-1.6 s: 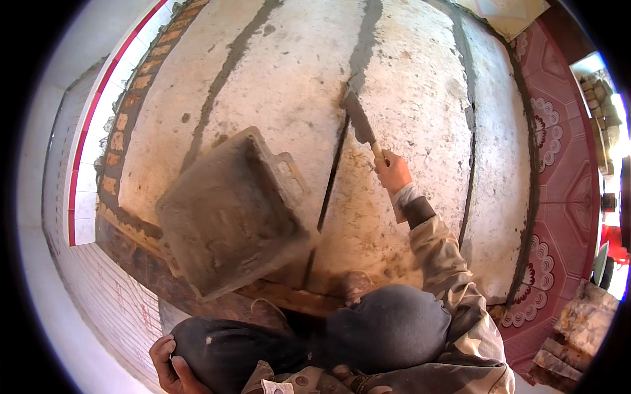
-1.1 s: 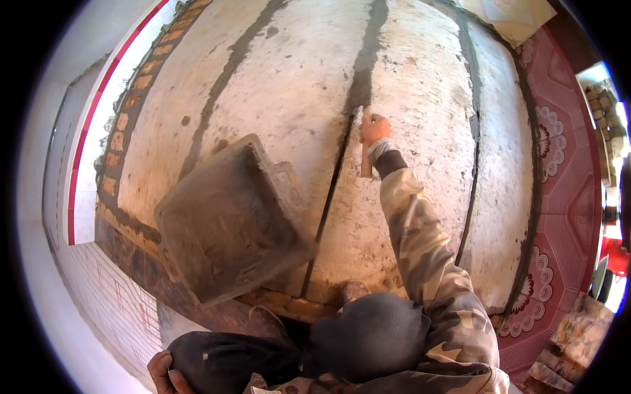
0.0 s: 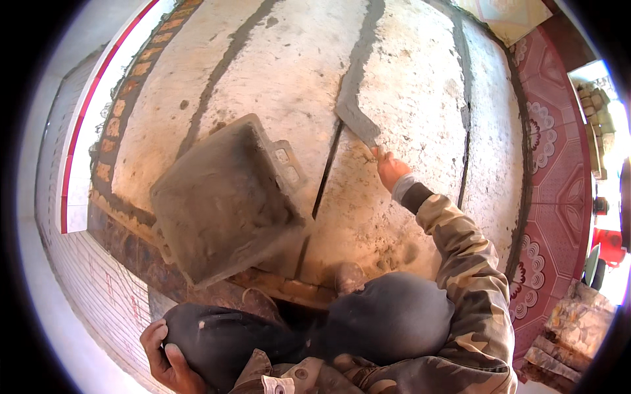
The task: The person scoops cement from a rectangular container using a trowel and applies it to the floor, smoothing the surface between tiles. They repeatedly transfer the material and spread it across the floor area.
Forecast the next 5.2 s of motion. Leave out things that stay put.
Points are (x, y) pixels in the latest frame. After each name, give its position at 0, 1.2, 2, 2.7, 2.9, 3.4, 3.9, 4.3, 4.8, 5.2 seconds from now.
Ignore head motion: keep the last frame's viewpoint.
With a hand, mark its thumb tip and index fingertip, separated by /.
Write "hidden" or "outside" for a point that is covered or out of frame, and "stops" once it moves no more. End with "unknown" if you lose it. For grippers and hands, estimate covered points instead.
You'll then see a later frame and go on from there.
wooden-handled trowel: (372, 144) (372, 71) (382, 95) (385, 163) (370, 167) (346, 148) (355, 169) (375, 153) (392, 71) (377, 63)
right hand: (385, 166)/(378, 146) (373, 77)/(376, 73) (378, 111)/(378, 113) (387, 165)/(375, 175) (373, 169)/(362, 181) (347, 153)/(346, 166) (357, 173)/(351, 187) (376, 159)/(373, 170) (396, 76)/(401, 79) (384, 70)/(384, 65)

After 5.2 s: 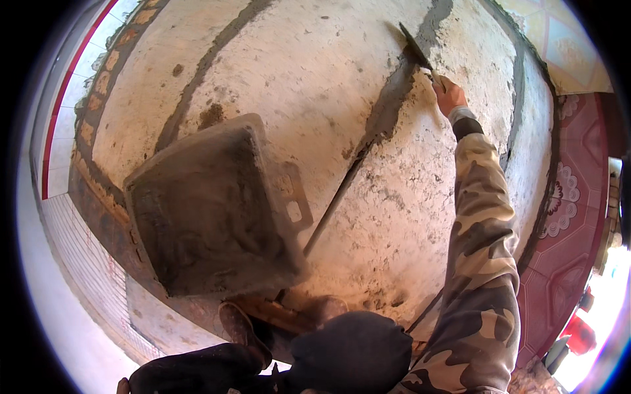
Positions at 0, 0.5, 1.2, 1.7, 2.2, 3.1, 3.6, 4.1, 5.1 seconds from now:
wooden-handled trowel: (431, 71) (392, 145) (450, 112) (395, 197) (437, 167) (399, 170) (405, 139) (409, 168) (410, 165)
left hand: (127, 384)/(124, 364) outside/(125, 372) outside/(134, 383) (141, 390)/(135, 366) outside/(142, 377) (149, 393)/(142, 371) outside/(143, 382) outside/(146, 380) (121, 354)/(120, 337)
right hand: (436, 84)/(438, 77) (411, 171)/(410, 156) (448, 113)/(442, 127) (392, 207)/(392, 218) (398, 173)/(393, 177) (403, 185)/(400, 180) (395, 140)/(387, 154) (404, 171)/(398, 185) (407, 175)/(407, 187)

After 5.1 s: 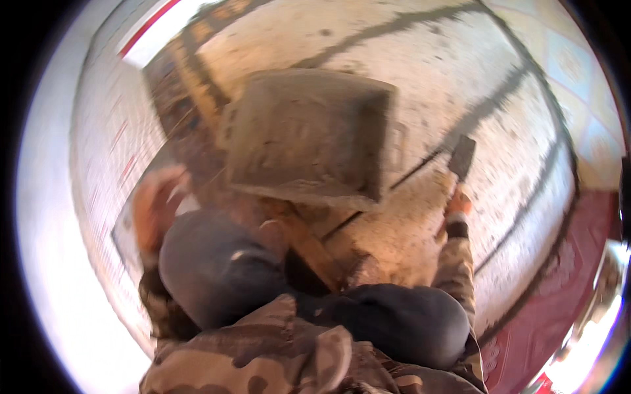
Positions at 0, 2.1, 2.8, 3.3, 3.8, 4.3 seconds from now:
wooden-handled trowel: (458, 181) (487, 72) (477, 53) (466, 64) (424, 99) (437, 188)
rectangular cement tub: (311, 138) (377, 131) (383, 140) (386, 140) (374, 147) (373, 135)
left hand: (157, 188)/(170, 173) (369, 41)/(350, 52) (367, 45)/(347, 55) (372, 48)/(355, 61) (370, 33)/(357, 43) (353, 34)/(347, 48)
right hand: (455, 187)/(450, 199) (494, 71)/(511, 73) (492, 51)/(490, 47) (452, 68)/(461, 63) (404, 114)/(403, 115) (444, 204)/(450, 229)

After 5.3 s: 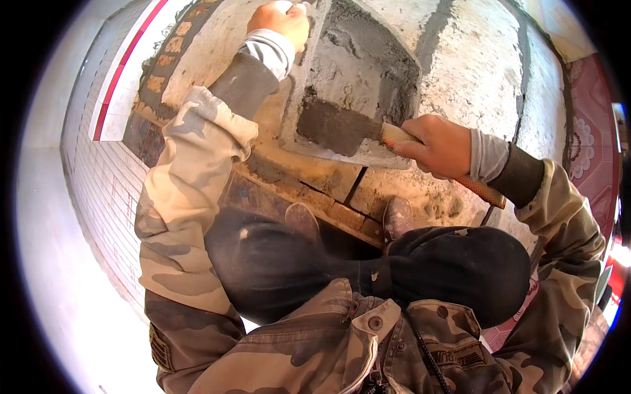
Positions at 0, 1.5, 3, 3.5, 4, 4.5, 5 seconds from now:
wooden-handled trowel: (383, 133) (408, 142) (391, 186) (437, 146) (439, 130) (418, 100) (466, 128)
rectangular cement tub: (353, 87) (352, 87) (339, 97) (327, 100) (319, 107) (321, 104) (328, 101)
left hand: (296, 7)/(296, 22) (296, 6)/(300, 22) (239, 40)/(245, 49) (223, 57)/(229, 65) (212, 77)/(217, 81) (215, 75)/(219, 80) (222, 66)/(226, 71)
right hand: (394, 147)/(411, 151) (417, 152)/(424, 149) (399, 199)/(406, 196) (442, 158)/(447, 164) (444, 132)/(455, 150) (434, 113)/(431, 100) (474, 140)/(475, 128)

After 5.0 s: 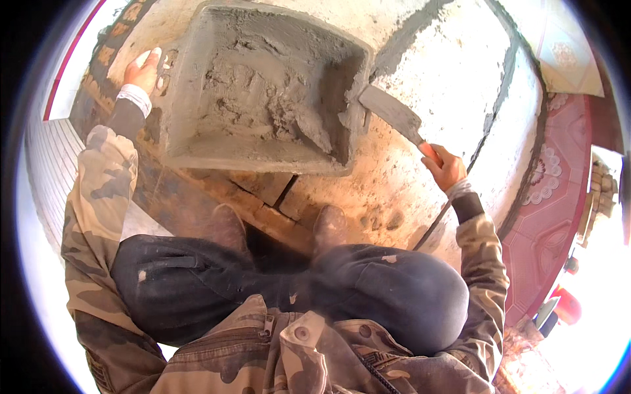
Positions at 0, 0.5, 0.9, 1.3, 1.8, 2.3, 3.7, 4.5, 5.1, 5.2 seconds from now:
wooden-handled trowel: (419, 143) (397, 54) (377, 123) (388, 74) (383, 97) (389, 163) (326, 157) (361, 177) (368, 123) (365, 123)
rectangular cement tub: (266, 92) (251, 97) (270, 91) (278, 91) (288, 90) (278, 88) (262, 98) (228, 96) (205, 131) (204, 130)
left hand: (156, 48)/(160, 52) (164, 29)/(163, 32) (190, 9)/(190, 21) (195, 4)/(194, 16) outside/(200, 9) outside/(199, 10) (180, 14)/(182, 32) (125, 77)/(131, 76) (127, 187)/(135, 183) (128, 186)/(136, 183)
right hand: (425, 157)/(429, 143) (413, 60)/(424, 58) (393, 122)/(404, 120) (397, 77)/(408, 81) (392, 103)/(406, 104) (394, 171)/(405, 172) (337, 167)/(340, 157) (367, 192)/(362, 199) (354, 133)/(356, 133) (349, 133)/(351, 132)

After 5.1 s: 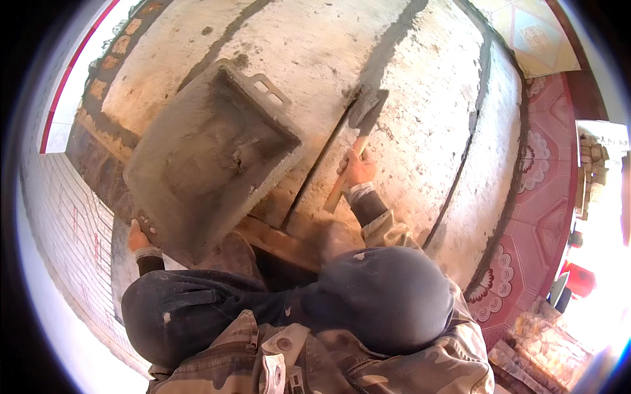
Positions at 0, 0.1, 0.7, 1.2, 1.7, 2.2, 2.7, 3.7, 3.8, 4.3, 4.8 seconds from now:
wooden-handled trowel: (363, 138) (359, 138) (366, 150) (369, 162) (357, 141) (344, 135) (337, 151) (317, 170) (318, 174) (334, 141) (330, 183)
rectangular cement tub: (212, 160) (211, 159) (204, 157) (207, 120) (209, 128) (220, 130) stops
left hand: (133, 221)/(140, 217) (133, 221)/(141, 217) (127, 205)/(135, 201) (127, 150)/(136, 148) (136, 178)/(143, 175) (74, 212)/(87, 203) (57, 227)/(65, 212) (84, 181)/(112, 157) (90, 178)/(119, 156) (82, 194)/(104, 178) (96, 192)/(122, 173)
right hand: (350, 149)/(352, 149) (346, 150)/(347, 149) (359, 158)/(356, 160) (363, 174)/(359, 180) (350, 151)/(345, 156) (336, 146)/(329, 150) (331, 161)/(322, 164) (304, 185)/(312, 179) (305, 190)/(314, 183) (318, 157)/(325, 155) (320, 199)/(319, 200)

